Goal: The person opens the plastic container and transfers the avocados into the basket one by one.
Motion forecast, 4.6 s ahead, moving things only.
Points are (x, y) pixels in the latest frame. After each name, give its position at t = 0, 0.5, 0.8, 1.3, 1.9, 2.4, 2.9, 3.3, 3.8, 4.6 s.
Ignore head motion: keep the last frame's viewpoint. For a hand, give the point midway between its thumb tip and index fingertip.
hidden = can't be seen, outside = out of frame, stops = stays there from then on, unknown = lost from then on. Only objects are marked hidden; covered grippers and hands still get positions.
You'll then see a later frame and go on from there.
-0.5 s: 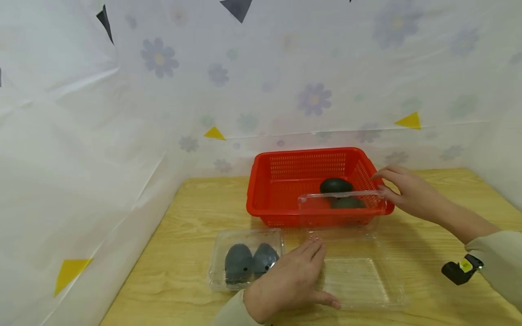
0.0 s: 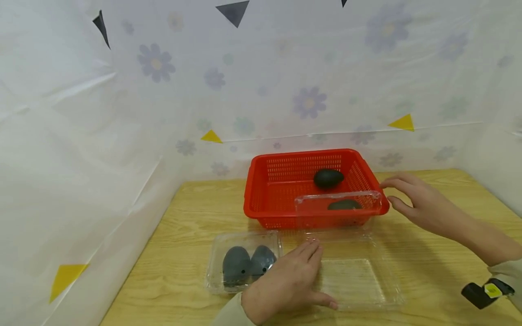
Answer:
clear plastic clamshell container: (344, 258) (344, 258) (344, 258) (344, 258) (342, 259) (347, 258) (358, 258) (369, 258) (384, 258) (408, 259)
right hand: (386, 196) (393, 218) (390, 235) (372, 269) (361, 272) (365, 272) (370, 274) (379, 274) (394, 272) (419, 275)

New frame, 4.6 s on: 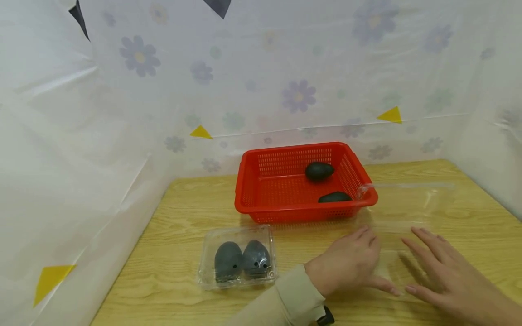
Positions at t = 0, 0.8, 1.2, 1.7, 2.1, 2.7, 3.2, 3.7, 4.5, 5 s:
clear plastic clamshell container: (396, 249) (414, 248) (419, 244) (425, 238) (425, 234) (431, 227) (431, 226) (428, 223) stops
left hand: (389, 273) (405, 276) (414, 273) (420, 271) (425, 265) (432, 246) (432, 243) (435, 244) (438, 244) (419, 247)
right hand: (405, 263) (424, 262) (432, 259) (440, 251) (441, 244) (446, 230) (448, 225) (447, 226) (451, 222) (429, 224)

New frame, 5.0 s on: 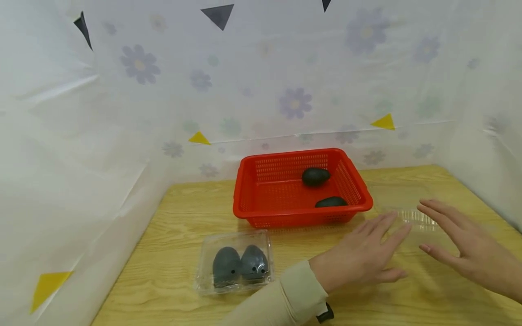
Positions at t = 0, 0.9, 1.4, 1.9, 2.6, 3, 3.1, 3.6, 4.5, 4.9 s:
clear plastic clamshell container: (236, 261) (236, 261) (236, 261) (236, 261) (236, 261) (238, 261) (238, 261) (243, 258) (266, 256) (277, 256)
dark green avocado: (254, 263) (254, 263) (254, 263) (254, 263) (254, 263) (254, 262) (255, 262) (258, 260) (283, 258) (293, 258)
dark green avocado: (227, 266) (227, 266) (227, 266) (227, 266) (227, 266) (229, 264) (230, 264) (234, 262) (258, 258) (268, 258)
left hand: (412, 249) (334, 258) (299, 261) (272, 264) (240, 263) (233, 264) (233, 264) (239, 262) (263, 261) (275, 261)
right hand: (422, 227) (371, 251) (348, 259) (326, 263) (294, 267) (268, 264) (263, 263) (264, 260) (289, 260) (300, 260)

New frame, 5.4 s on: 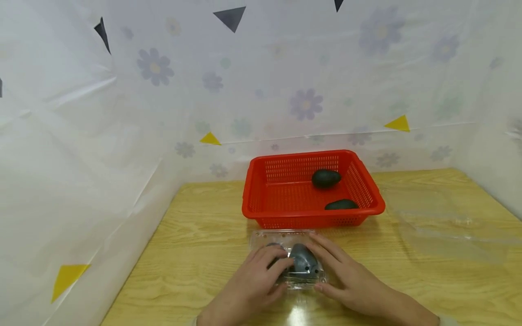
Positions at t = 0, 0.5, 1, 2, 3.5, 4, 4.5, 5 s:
dark green avocado: (303, 261) (304, 262) (304, 258) (304, 248) (303, 251) (308, 260) (307, 261) (304, 260)
left hand: (291, 272) (299, 276) (312, 276) (318, 267) (307, 267) (303, 259) (300, 250) (303, 268)
right hand: (311, 263) (312, 260) (328, 259) (327, 271) (325, 279) stops

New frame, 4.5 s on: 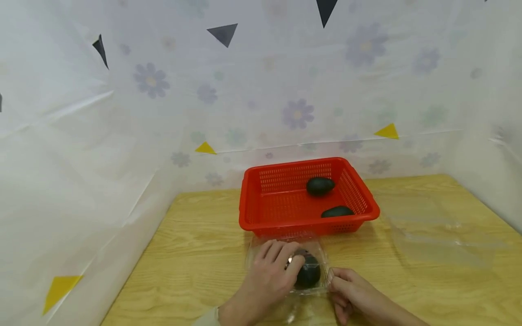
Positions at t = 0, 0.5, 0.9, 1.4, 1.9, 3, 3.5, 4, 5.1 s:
dark green avocado: (274, 260) (274, 265) (274, 265) (274, 265) (273, 270) (275, 273) (275, 278) stops
left hand: (300, 259) (304, 278) (288, 268) (280, 268) (280, 269) (281, 271) (283, 276) (282, 276) unknown
right hand: (331, 290) (329, 286) (328, 269) (313, 267) (301, 268) (301, 267) (301, 274) (299, 272) (297, 279)

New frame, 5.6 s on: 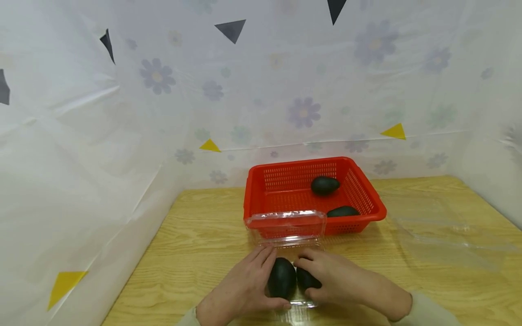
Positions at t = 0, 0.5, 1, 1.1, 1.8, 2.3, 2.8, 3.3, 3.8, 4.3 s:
dark green avocado: (308, 278) (304, 273) (305, 272) (305, 272) (314, 266) (333, 255) (343, 240) (351, 234) (354, 217) hidden
right hand: (301, 279) (304, 280) (301, 276) (301, 274) (308, 266) (327, 253) (339, 237) (346, 232) (349, 218) unknown

